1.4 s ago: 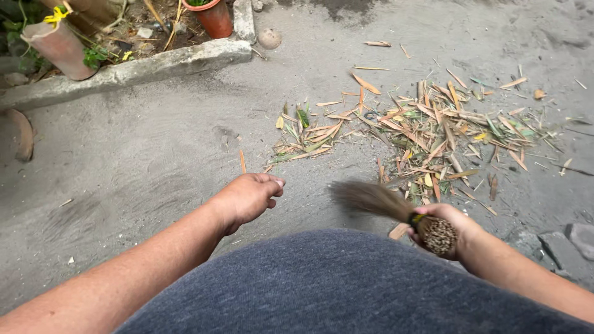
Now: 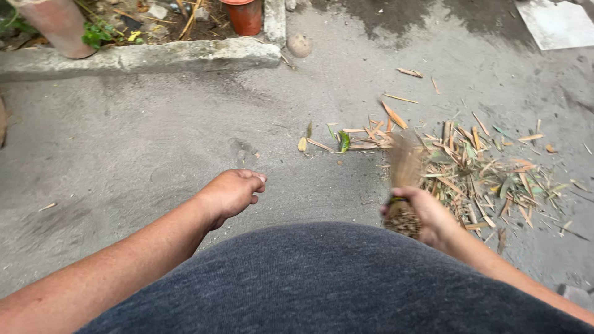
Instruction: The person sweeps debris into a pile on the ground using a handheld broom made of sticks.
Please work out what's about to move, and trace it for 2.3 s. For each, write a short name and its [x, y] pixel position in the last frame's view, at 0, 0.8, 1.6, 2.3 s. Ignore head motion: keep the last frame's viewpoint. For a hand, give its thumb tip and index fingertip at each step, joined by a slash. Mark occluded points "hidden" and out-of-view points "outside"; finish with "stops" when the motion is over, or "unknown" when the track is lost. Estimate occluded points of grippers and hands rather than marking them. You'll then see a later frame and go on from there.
stick broom: [404, 190] [419, 125] [451, 96] [361, 53]
left hand: [266, 179]/[267, 184] [283, 119]/[282, 128] [354, 66]/[350, 74] [310, 34]/[310, 47]
right hand: [396, 189]/[390, 197] [426, 117]/[423, 119] [451, 94]/[447, 102] [361, 52]/[356, 62]

